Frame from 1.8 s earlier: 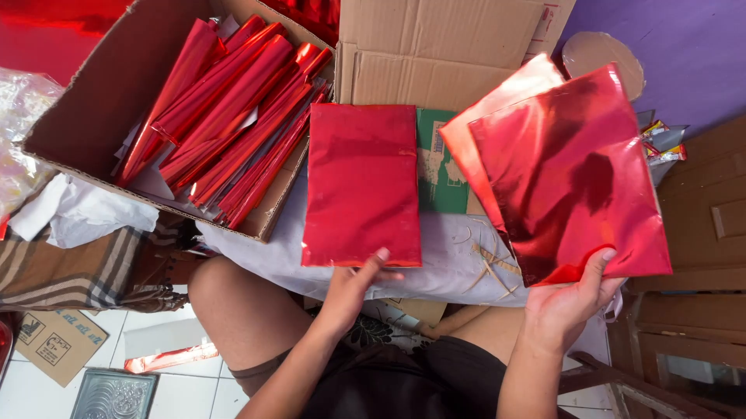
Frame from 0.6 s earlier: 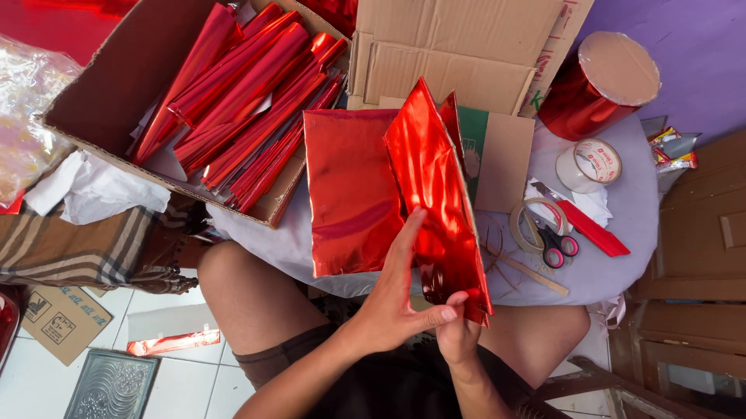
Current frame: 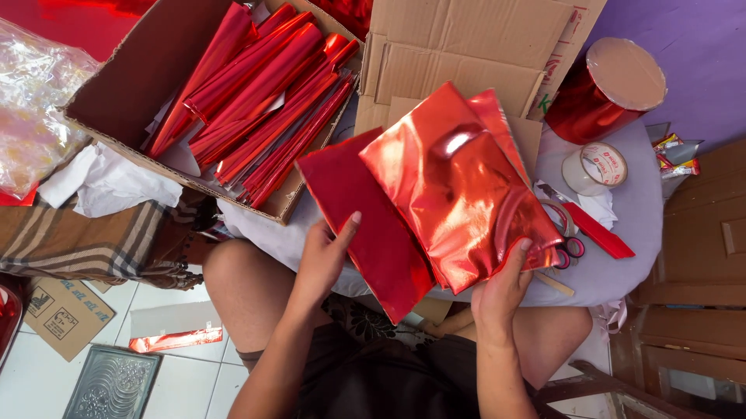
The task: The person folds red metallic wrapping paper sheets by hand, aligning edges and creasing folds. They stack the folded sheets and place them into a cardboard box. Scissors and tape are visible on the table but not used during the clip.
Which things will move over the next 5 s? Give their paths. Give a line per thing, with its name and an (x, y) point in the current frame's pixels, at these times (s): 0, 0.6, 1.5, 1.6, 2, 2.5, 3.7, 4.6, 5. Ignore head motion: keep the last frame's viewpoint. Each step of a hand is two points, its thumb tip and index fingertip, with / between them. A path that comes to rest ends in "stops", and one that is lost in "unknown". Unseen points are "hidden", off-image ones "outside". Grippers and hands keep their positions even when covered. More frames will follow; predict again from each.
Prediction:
small red foil-covered panel: (364, 227) (379, 238) (416, 232) stops
small red foil-covered panel: (457, 189) (470, 186) (433, 151) (433, 158) (431, 139) (424, 141) (438, 130) (436, 135) (424, 94)
small red foil-covered panel: (499, 128) (513, 123) (635, 182) (609, 203) (484, 324) (432, 275) (444, 286) (436, 255) (461, 254)
left hand: (363, 211)/(368, 219) (406, 268)/(416, 303) (364, 153)/(366, 138) (365, 153)/(367, 137) (365, 155)/(367, 148) (360, 155)/(359, 151) (371, 166)/(372, 146) (370, 170)/(369, 168) (349, 147)/(343, 155)
right hand: (530, 233)/(526, 224) (542, 207)/(555, 198) (653, 252)/(712, 229) (623, 266)/(674, 235) (556, 343)/(524, 317) (476, 278)/(484, 270) (487, 268)/(475, 263) (484, 265)/(493, 246) (516, 258)/(529, 237)

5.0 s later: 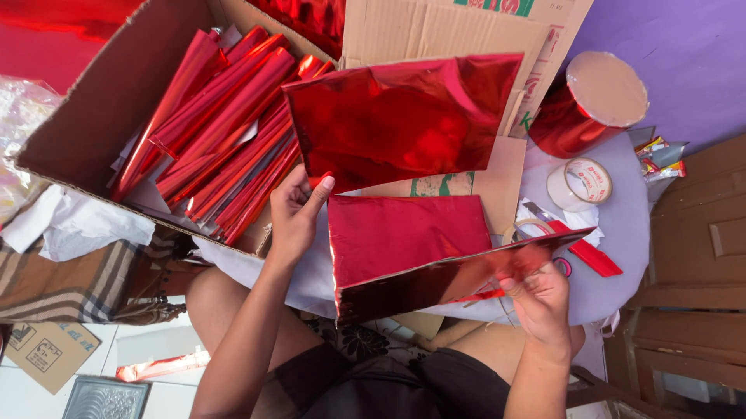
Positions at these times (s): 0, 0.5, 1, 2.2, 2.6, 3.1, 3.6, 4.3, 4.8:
small red foil-covered panel: (408, 233) (408, 233) (378, 252) (401, 220) (403, 218) (405, 217) (403, 209) (449, 69) hidden
small red foil-covered panel: (402, 122) (357, 130) (418, 233) (401, 222) (404, 220) (408, 221) (406, 213) (449, 75) hidden
small red foil-covered panel: (449, 279) (492, 182) (499, 221) (401, 227) (404, 225) (409, 225) (408, 224) (444, 123) (457, 112)
stack of cardboard sheets with green stripe: (441, 182) (441, 182) (441, 182) (441, 182) (445, 121) (429, 100) (484, 77) (469, 42) (469, 42)
left hand: (327, 179)/(321, 187) (337, 191)/(334, 181) (356, 246)/(349, 233) (340, 229)/(326, 226) (342, 227)/(329, 223) (344, 229)/(330, 222) (342, 224)/(329, 215) (401, 133)/(364, 105) (394, 131)/(362, 94)
right hand: (504, 284)/(516, 261) (533, 237)/(534, 219) (540, 275)/(557, 240) (491, 188)/(548, 144) (486, 137)/(525, 116) (472, 124)/(493, 109) (520, 108)/(552, 86) (461, 169)/(454, 133) (363, 9)/outside

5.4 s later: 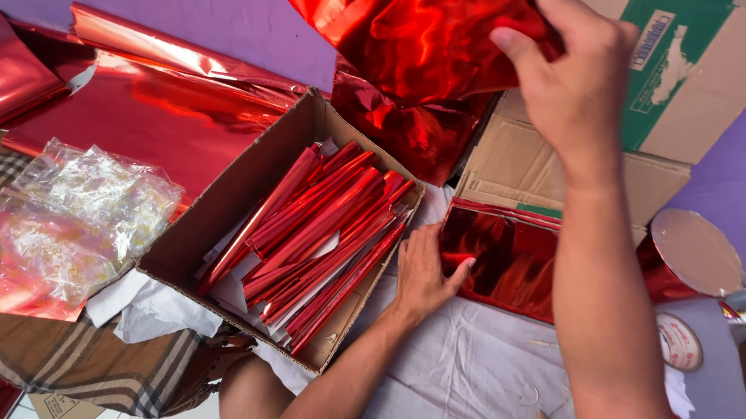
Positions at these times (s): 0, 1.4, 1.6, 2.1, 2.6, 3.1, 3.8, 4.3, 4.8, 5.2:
small red foil-covered panel: (507, 262) (547, 303) stops
large red foil-covered panel: (425, 35) outside outside (433, 329) (435, 344) outside outside outside (500, 320) (481, 307)
large red foil-covered panel: (402, 128) (402, 128) (402, 128) (396, 88) (457, 36) (448, 380) outside outside outside outside
left hand: (472, 260)/(444, 226) outside/(418, 412) (394, 374)/(402, 372) (385, 341)/(389, 339) (385, 344)/(370, 318) (392, 376)/(394, 352) outside outside/(412, 359) (443, 315)/(433, 302) (414, 314)/(406, 307)
right hand: (493, 31)/(525, 28) (552, 391)/(581, 336) (507, 333)/(506, 287) (446, 104)/(468, 20) (534, 51)/(577, 29) outside outside outside outside outside

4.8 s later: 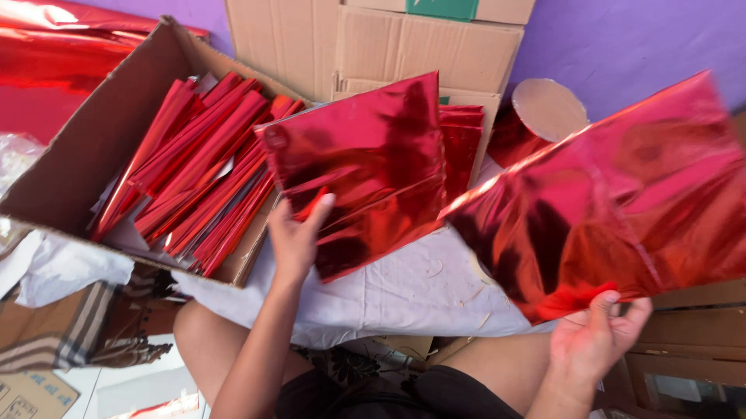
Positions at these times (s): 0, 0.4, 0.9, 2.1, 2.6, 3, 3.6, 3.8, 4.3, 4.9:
small red foil-covered panel: (459, 154) (459, 154) (459, 154) (449, 164) (496, 153) (553, 223) (414, 276) (413, 282) (409, 317) (394, 321)
large red foil-covered panel: (361, 175) (351, 177) (347, 182) (317, 189) (302, 184) (369, 148) (353, 168) (346, 162) (357, 156) (386, 140)
large red foil-covered panel: (612, 204) (668, 126) (625, 81) (518, 113) stops
left hand: (330, 196)/(322, 190) (309, 205)/(302, 202) (309, 209)/(297, 200) (254, 220)/(252, 221) (234, 223)/(231, 234) (304, 178)/(311, 176) (281, 223)/(292, 202) (279, 224)/(294, 218) (278, 199)/(294, 195) (306, 171)/(315, 173)
right hand: (604, 288)/(632, 290) (628, 223)/(621, 235) (593, 140)/(622, 130) (436, 182)/(486, 135) (550, 207)/(572, 197) (617, 288)/(648, 266) (459, 313)/(458, 304) (453, 319)/(450, 310) (443, 317)/(440, 307) (432, 309)/(434, 301)

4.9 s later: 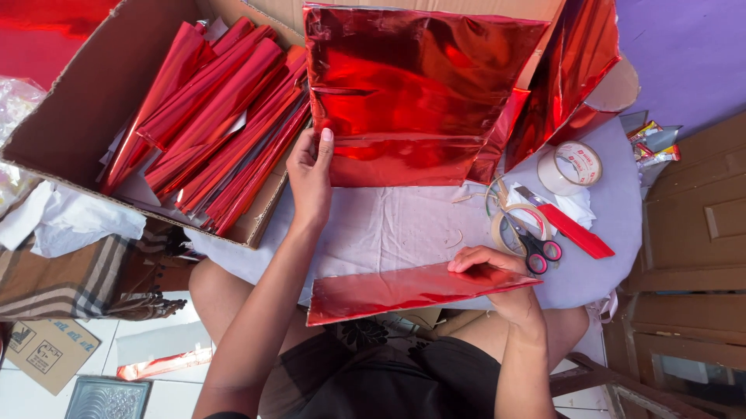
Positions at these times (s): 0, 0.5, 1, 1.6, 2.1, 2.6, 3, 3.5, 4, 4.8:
small red foil-covered panel: (414, 291) (411, 261) (410, 266) (409, 275) (407, 273) (403, 240) (422, 226) (402, 227) stops
large red foil-covered panel: (414, 99) (424, 99) (428, 104) (427, 102) (426, 101) (354, 76) (278, 62) (292, 73) (434, 121) (438, 111)
left hand: (326, 129)/(335, 132) (337, 121)/(343, 127) (339, 124)/(343, 130) (337, 124)/(343, 131) (341, 125)/(343, 120) (286, 147)/(272, 132) (241, 151)/(225, 136) (243, 141)/(232, 129) (356, 146)/(348, 133) (348, 158)/(342, 165)
right hand: (453, 281)/(454, 273) (451, 264)/(451, 257) (452, 268)/(453, 258) (456, 279)/(460, 255) (455, 271)/(458, 265) (458, 244)/(481, 210) (479, 240)/(510, 203) (454, 235)/(475, 197) (480, 172)/(494, 156) (478, 166)/(495, 141)

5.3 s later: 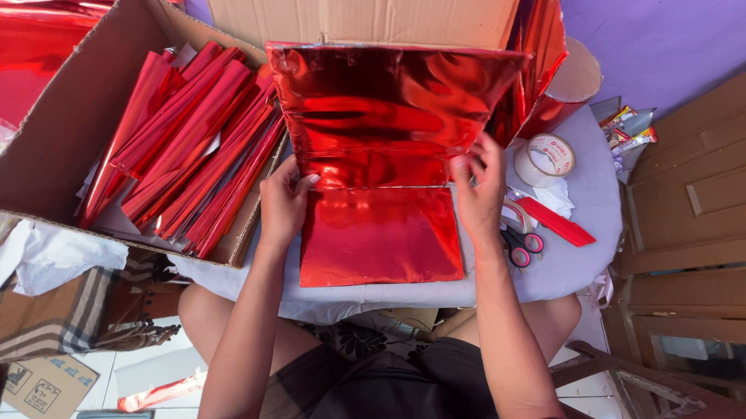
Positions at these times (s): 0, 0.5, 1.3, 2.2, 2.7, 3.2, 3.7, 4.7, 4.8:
small red foil-covered panel: hidden (495, 128) (644, 152) (387, 267) (389, 269) (497, 236) (509, 254) (484, 258) (494, 261)
right hand: (457, 157)/(481, 131) (471, 142)/(495, 127) (681, 230)/(745, 243) (453, 273)/(466, 249) (450, 275)/(460, 257) (537, 283)/(579, 247) (508, 303)/(555, 293) (484, 316)/(492, 298) (495, 315)/(509, 297)

